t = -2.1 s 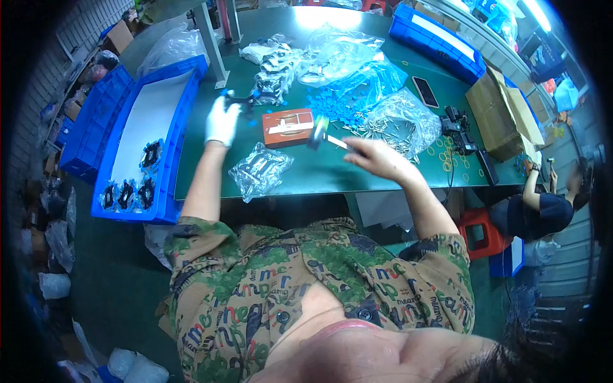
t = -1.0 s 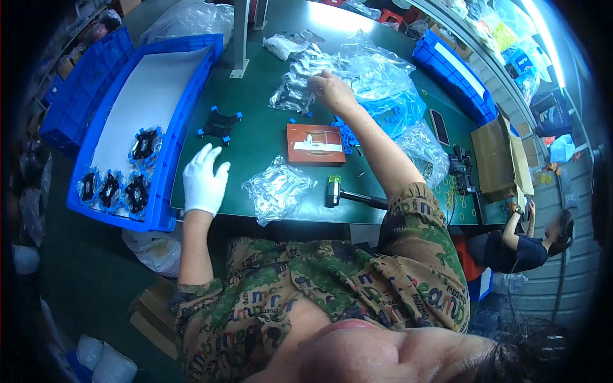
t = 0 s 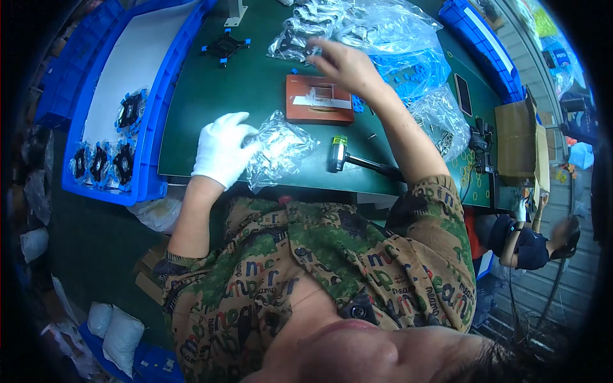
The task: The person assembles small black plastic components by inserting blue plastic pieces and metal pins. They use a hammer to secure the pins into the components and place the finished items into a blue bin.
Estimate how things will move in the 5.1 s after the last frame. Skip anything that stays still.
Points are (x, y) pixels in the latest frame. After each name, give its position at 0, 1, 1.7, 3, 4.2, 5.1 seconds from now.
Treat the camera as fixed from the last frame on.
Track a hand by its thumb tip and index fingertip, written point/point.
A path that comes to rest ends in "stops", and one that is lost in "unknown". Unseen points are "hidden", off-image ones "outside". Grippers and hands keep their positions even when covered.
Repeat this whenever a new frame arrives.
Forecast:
black X-shaped bracket: (278, 148) (264, 148) (279, 139) (284, 156) (270, 146) (268, 176)
clear plastic wrapper bag: (278, 148) (263, 148) (279, 143) (289, 176) (295, 175) (382, 37)
stack of bagged black brackets: (278, 150) (266, 152) (281, 143) (294, 158) (288, 158) (288, 158)
left hand: (258, 145)/(250, 132) (223, 119)/(226, 115) (263, 142)/(249, 102) (289, 168)/(275, 157) (258, 148)/(252, 139) (264, 172)/(263, 166)
right hand: (312, 60)/(311, 43) (261, 138)/(268, 120) (287, 153)/(269, 165) (297, 189)/(291, 202) (313, 173)/(305, 181) (385, 33)/(383, 28)

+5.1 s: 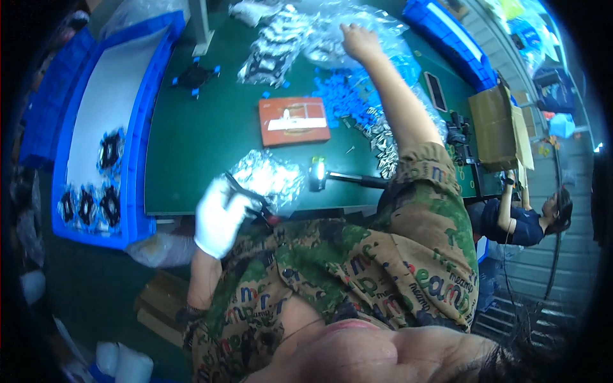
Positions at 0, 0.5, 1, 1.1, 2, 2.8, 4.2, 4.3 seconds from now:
black X-shaped bracket: (249, 198) (228, 179) (235, 192) (244, 193) (253, 209) (290, 209) (288, 212) (287, 215)
stack of bagged black brackets: (268, 179) (268, 179) (246, 170) (247, 168) (240, 168) stops
small metal pin: hidden hidden hidden hidden hidden (346, 144) (294, 196) (292, 200)
left hand: (244, 195)/(243, 189) (217, 174)/(215, 167) (228, 193)/(227, 184) (237, 194)/(234, 184) (251, 209)/(246, 198) (284, 207)/(291, 196) (291, 209)/(297, 209) (290, 210)/(296, 212)
right hand: (347, 35)/(345, 30) (287, 208)/(280, 192) (271, 189)/(257, 181) (274, 187)/(263, 180) (372, 118)/(367, 109) (356, 147)/(350, 136) (302, 199)/(296, 188) (302, 202)/(294, 192)

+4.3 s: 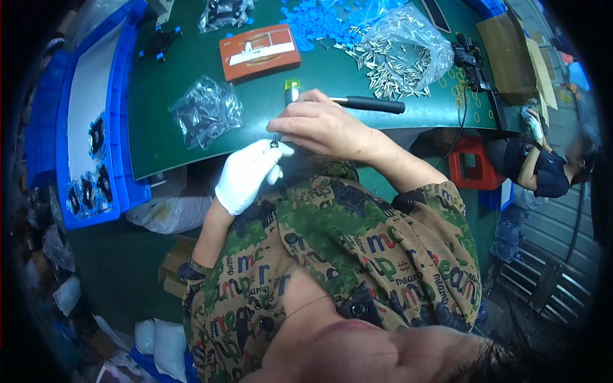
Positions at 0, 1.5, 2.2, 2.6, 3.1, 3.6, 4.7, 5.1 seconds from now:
black X-shaped bracket: (275, 156) (281, 173) (277, 174) (283, 175) (284, 176) (287, 179) (294, 184) (294, 189)
small metal pin: (275, 137) (279, 157) (269, 151) (275, 152) (278, 153) (279, 154) (291, 168) hidden
small blue plastic clip: hidden hidden hidden hidden (321, 54) (314, 82) (294, 162) (293, 170)
left hand: (276, 150)/(287, 152) (278, 171)/(288, 174) (273, 164)/(279, 168) (277, 163)/(283, 169) (279, 163)/(285, 171) (284, 170)/(286, 172) (291, 178)/(292, 183) (293, 183)/(292, 187)
right hand: (288, 138)/(275, 128) (282, 156)/(274, 150) (308, 107)/(302, 101) (316, 49)/(311, 42) (330, 58)/(323, 48) (310, 72)/(304, 65) (302, 165)/(304, 162) (300, 174)/(313, 172)

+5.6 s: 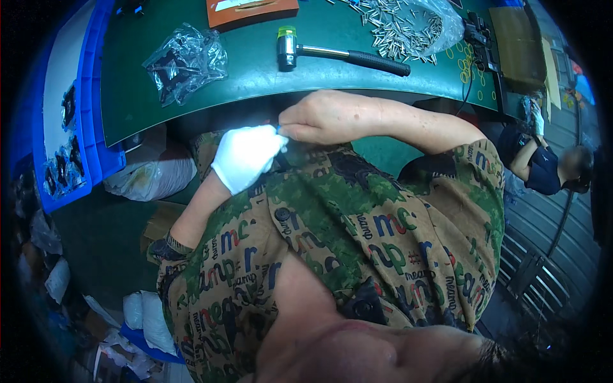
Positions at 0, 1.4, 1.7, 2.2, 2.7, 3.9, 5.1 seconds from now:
black X-shaped bracket: (280, 153) (272, 98) (266, 100) (262, 102) (266, 118) (274, 138) (282, 142)
small blue plastic clip: (279, 129) (244, 140) hidden hidden hidden hidden hidden
small metal pin: hidden hidden (281, 85) (266, 91) (265, 101) (265, 109) (277, 118)
small blue plastic clip: hidden hidden hidden hidden hidden outside (286, 84)
left hand: (283, 148)/(282, 152) (259, 112)/(263, 77) (265, 102)/(273, 94) (265, 104)/(262, 95) (266, 116)/(277, 116) (268, 122)/(275, 125) (278, 134)/(281, 134)
right hand: (287, 135)/(299, 133) (332, 11)/(322, 2) (292, 84)/(283, 80) (276, 96)/(270, 87) (278, 102)/(262, 91) (317, 4)/outside (296, 84)/(297, 78)

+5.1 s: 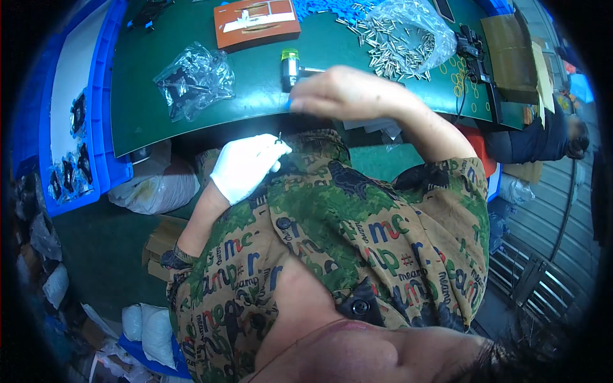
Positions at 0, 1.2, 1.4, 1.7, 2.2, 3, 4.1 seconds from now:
black X-shaped bracket: (284, 159) (291, 167) (291, 169) (291, 168) (289, 172) (237, 148) (266, 130)
small metal pin: (280, 136) (290, 151) (291, 153) hidden hidden hidden hidden
small blue plastic clip: (288, 104) (292, 147) (293, 147) (291, 152) hidden hidden (283, 154)
left hand: (280, 151)/(283, 151) (290, 164)/(288, 167) (290, 167)/(289, 167) (288, 169)/(289, 168) (290, 168)/(290, 170) (209, 133)/(241, 132) (262, 123)/(266, 101)
right hand: (298, 104)/(299, 99) (298, 150)/(307, 145) (299, 149)/(310, 146) (297, 155)/(307, 152) (294, 162)/(311, 157) (345, 22)/(343, 18) (329, 28)/(326, 22)

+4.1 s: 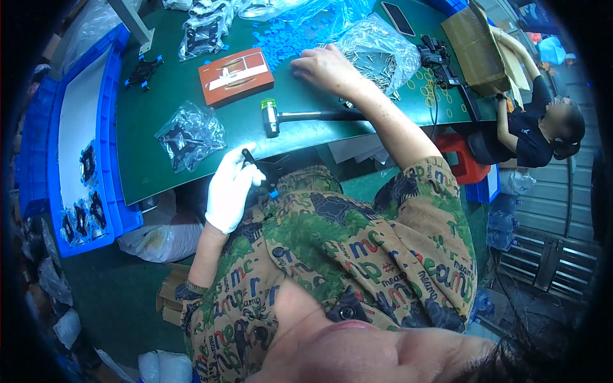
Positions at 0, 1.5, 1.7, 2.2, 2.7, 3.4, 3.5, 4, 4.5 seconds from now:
black X-shaped bracket: (257, 174) (260, 176) (265, 188) (270, 195) (267, 197) (271, 200) stops
small blue plastic clip: (274, 193) hidden (269, 217) (270, 219) (267, 222) (269, 221) (270, 221) hidden hidden
small metal pin: hidden (254, 156) (260, 165) (265, 175) (261, 172) (262, 172) (264, 172) (263, 173) (266, 178)
small blue plastic clip: hidden hidden hidden hidden hidden (291, 78) (291, 77) (280, 119) (267, 174)
left hand: (252, 168)/(253, 148) (258, 172)/(259, 166) (263, 181)/(268, 175) (267, 185)/(273, 189) (262, 183)/(269, 189) (262, 182)/(271, 189) (265, 182)/(273, 188) (267, 186)/(272, 189) (269, 186)/(271, 190)
right hand: (299, 72)/(296, 67) (259, 165)/(250, 153) (268, 168)/(254, 159) (277, 172)/(261, 167) (277, 154)/(263, 147) (297, 71)/(300, 66) (288, 73)/(304, 71) (289, 85)/(296, 83) (274, 177)/(280, 173)

